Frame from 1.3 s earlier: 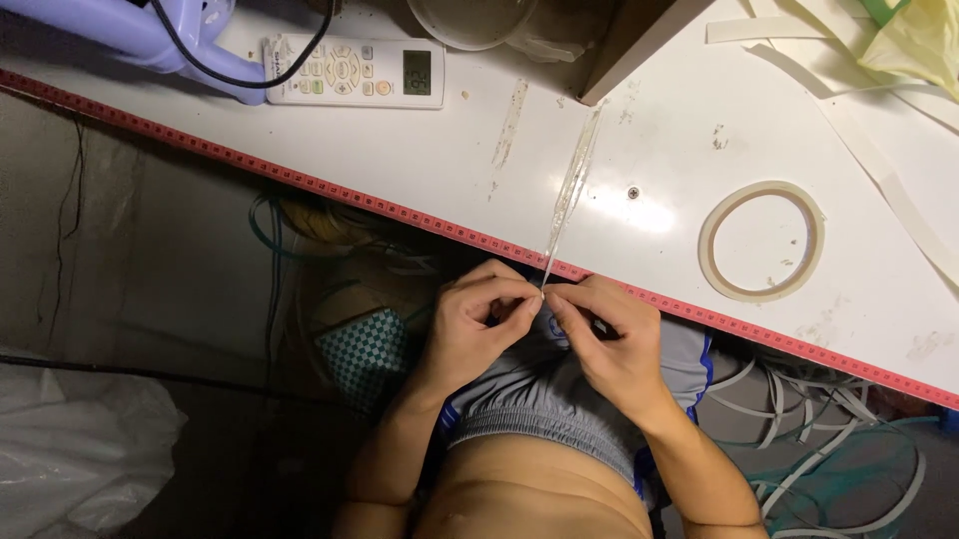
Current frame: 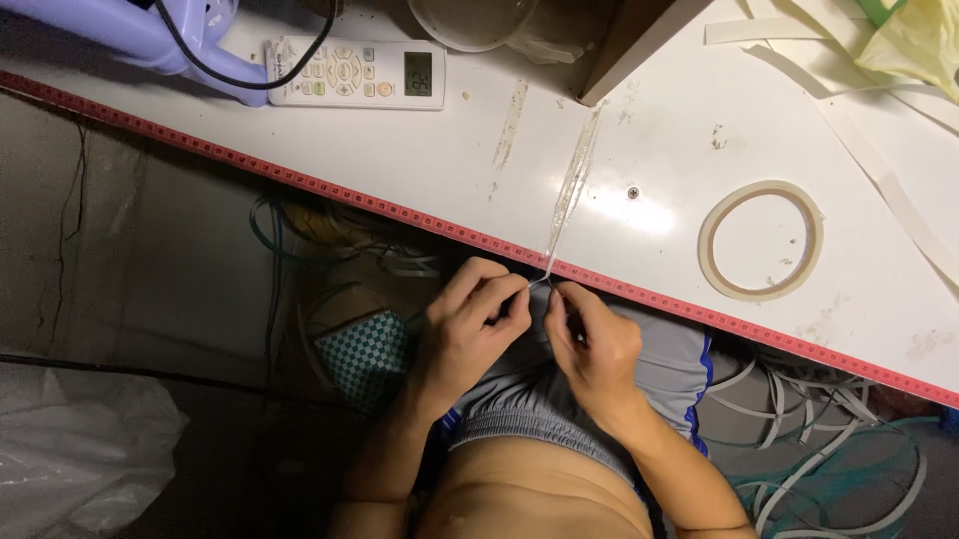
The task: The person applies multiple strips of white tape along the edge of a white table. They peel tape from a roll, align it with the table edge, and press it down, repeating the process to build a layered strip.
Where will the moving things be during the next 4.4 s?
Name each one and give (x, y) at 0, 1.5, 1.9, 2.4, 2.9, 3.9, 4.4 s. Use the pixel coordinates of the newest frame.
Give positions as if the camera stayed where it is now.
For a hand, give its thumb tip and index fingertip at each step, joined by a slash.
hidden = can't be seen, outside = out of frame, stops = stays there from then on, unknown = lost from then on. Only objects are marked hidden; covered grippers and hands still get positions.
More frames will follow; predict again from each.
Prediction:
left hand: (512, 281)/(522, 286) (544, 283)/(549, 286) (540, 282)/(547, 286) (542, 273)/(549, 280) (533, 256)/(521, 257) (532, 237)/(505, 242) (534, 253)/(503, 255)
right hand: (562, 297)/(555, 295) (556, 302)/(563, 292) (564, 289)/(550, 290) (570, 291)/(552, 282) (545, 292)/(549, 277) (539, 292)/(531, 284) (706, 239)/(676, 245)

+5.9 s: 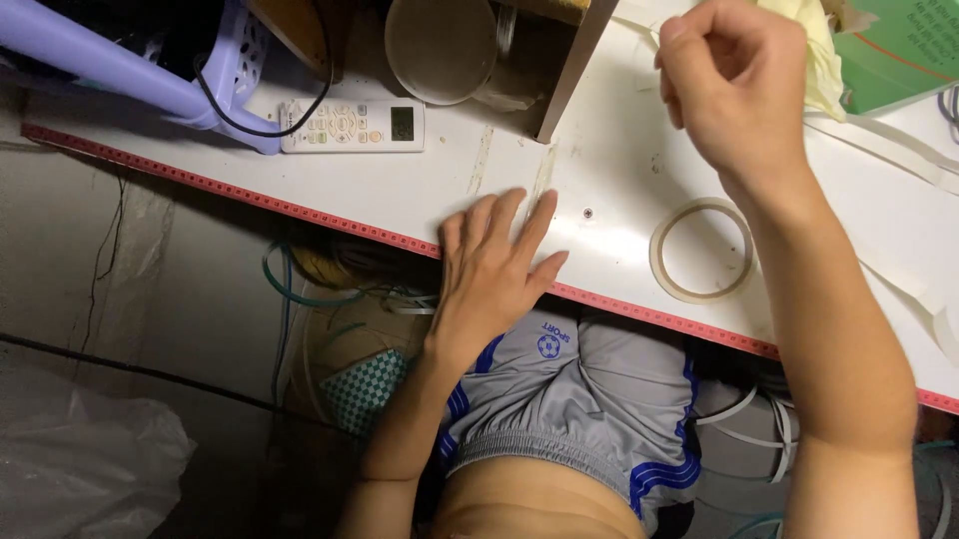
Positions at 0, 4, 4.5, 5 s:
roll of tape: (701, 250) (701, 250) (701, 250) (720, 246)
left hand: (565, 254)/(549, 198) (626, 418)/(611, 409) (632, 432)/(620, 422) (629, 433)/(620, 420)

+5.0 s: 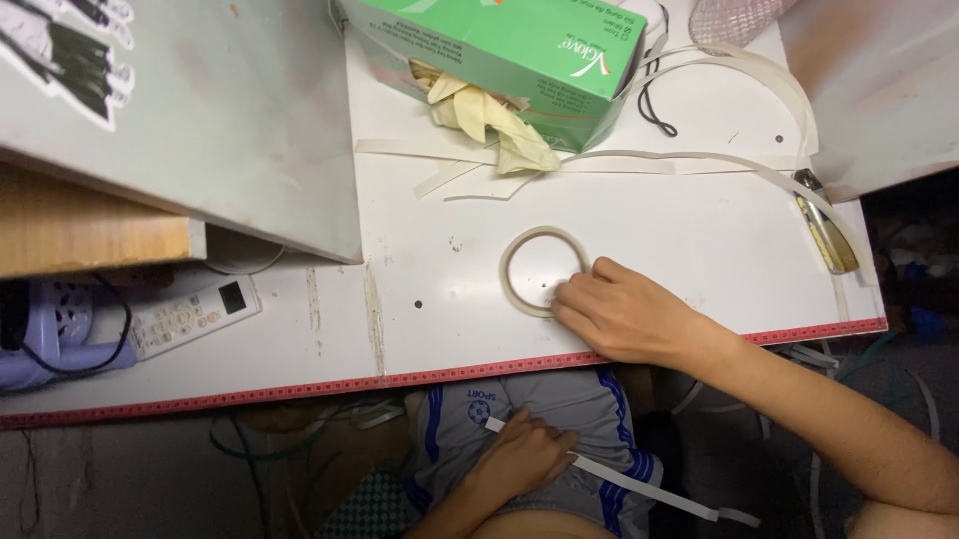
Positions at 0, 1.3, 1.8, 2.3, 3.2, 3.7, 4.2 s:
roll of tape: (545, 271) (636, 23) (636, 23) hidden hidden hidden hidden
short white strip: (617, 479) (624, 487) (622, 485) (580, 447) (548, 334) (554, 337) (554, 344)
left hand: (574, 458)/(564, 448) (571, 461)/(564, 452) (568, 460)/(559, 453) (557, 450)/(557, 452) (378, 372)/(367, 384) (385, 366)/(370, 388) (357, 365)/(348, 388)

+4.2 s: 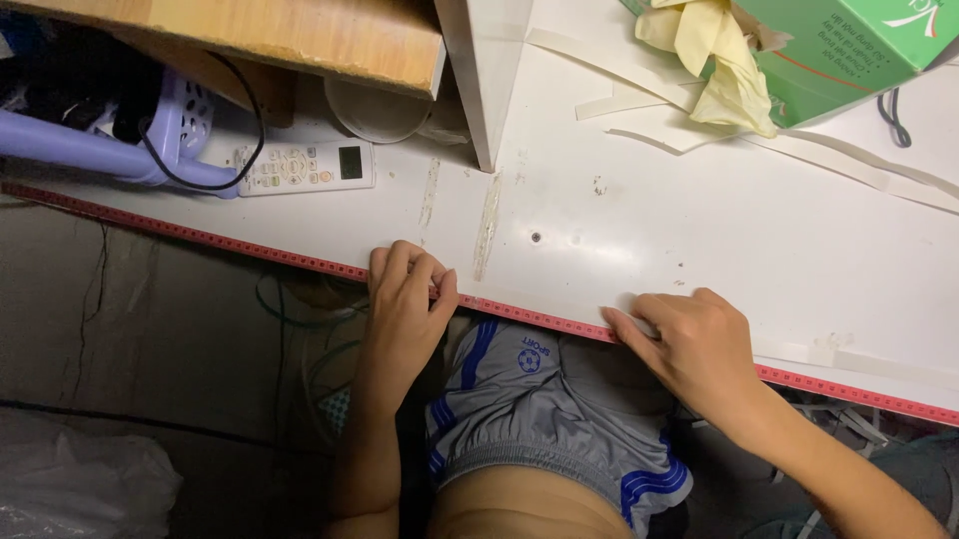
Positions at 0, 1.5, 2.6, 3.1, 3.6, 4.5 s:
short white strip: (674, 329) (666, 329) (664, 330) (670, 338) (719, 345) (683, 342)
left hand: (451, 277)/(439, 297) (458, 285)/(448, 279) (461, 288)/(466, 293) (488, 320)/(496, 299) (486, 317)/(495, 302) (485, 324)/(485, 304)
right hand: (611, 313)/(644, 337) (615, 315)/(637, 335) (609, 320)/(640, 345) (618, 323)/(651, 344) (707, 316)/(737, 346) (853, 341)/(865, 378)

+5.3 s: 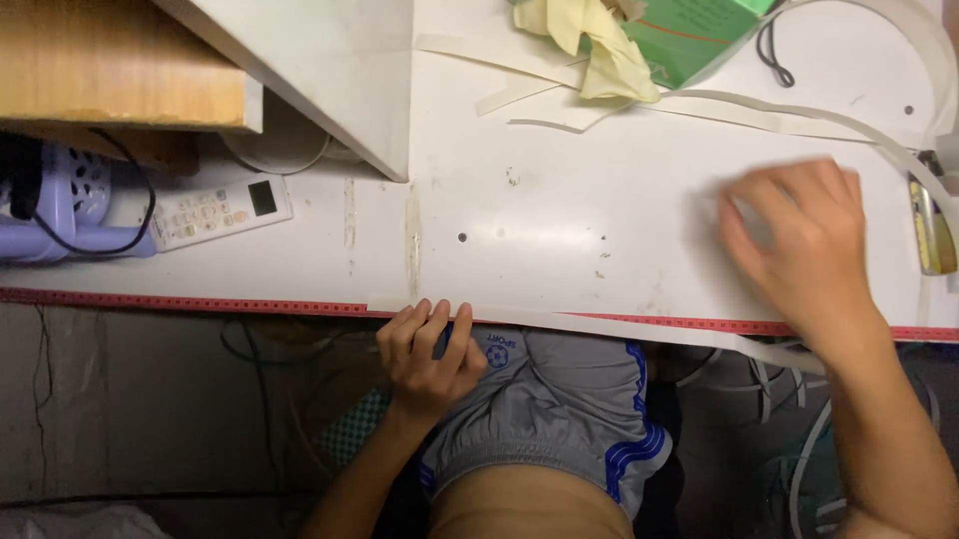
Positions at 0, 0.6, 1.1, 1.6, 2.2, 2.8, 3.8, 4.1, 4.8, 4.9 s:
short white strip: (607, 326) (539, 327) (513, 336) (522, 343) (534, 351) stops
curved white strip: (764, 106) (728, 184) (634, 241) (633, 226) (656, 300) (649, 296) (627, 309) stops
left hand: (461, 335)/(468, 310) (450, 341)/(455, 312) (366, 316)/(359, 295) (432, 302)/(426, 289) (445, 315)/(444, 325) (413, 300)/(418, 309) (368, 282)/(364, 285) (372, 282)/(368, 285) (372, 282)/(380, 273) (373, 285)/(382, 277)
right hand: (717, 203)/(726, 198) (562, 183)/(569, 189) (448, 289)/(466, 298) (454, 299)/(459, 306) (478, 299)/(470, 303) (475, 292)/(482, 301) (444, 283)/(470, 296) stops

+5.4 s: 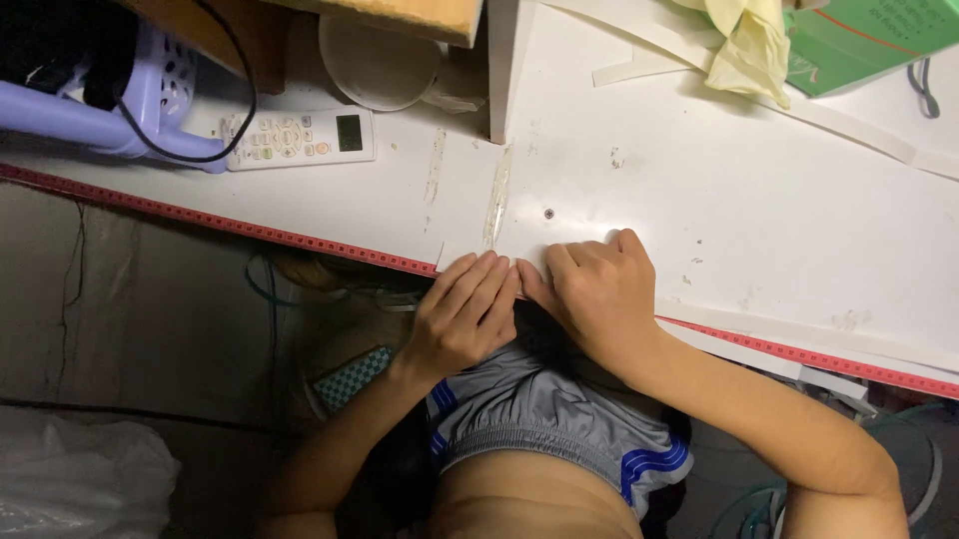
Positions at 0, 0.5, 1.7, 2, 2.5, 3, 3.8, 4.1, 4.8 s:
short white strip: (674, 332) (674, 318) (807, 331) (809, 330) (805, 341) (781, 346) (750, 348) (771, 350) (778, 363)
curved white strip: (727, 320) (736, 317) (780, 313) (789, 314) (776, 318) (756, 330) (753, 323) (765, 317) (757, 319)
long white strip: (911, 156) (911, 156) (911, 156) (911, 156) (911, 156) (911, 156) (911, 156) (911, 156) (860, 163)
left hand: (505, 301)/(520, 276) (514, 275)/(529, 274) (510, 267)/(522, 269) (510, 266)/(522, 268) (513, 263)/(523, 266) (507, 261)/(521, 266) (503, 270)/(515, 274) (508, 271)/(520, 274) (518, 289)/(518, 274)
right hand: (526, 263)/(559, 274) (609, 275)/(656, 291) (626, 314)/(615, 280) (672, 325)/(689, 287) (718, 347)/(755, 298) (732, 357)/(752, 319) (754, 368)/(785, 314) (767, 370)/(790, 307) (789, 153)/(821, 136)

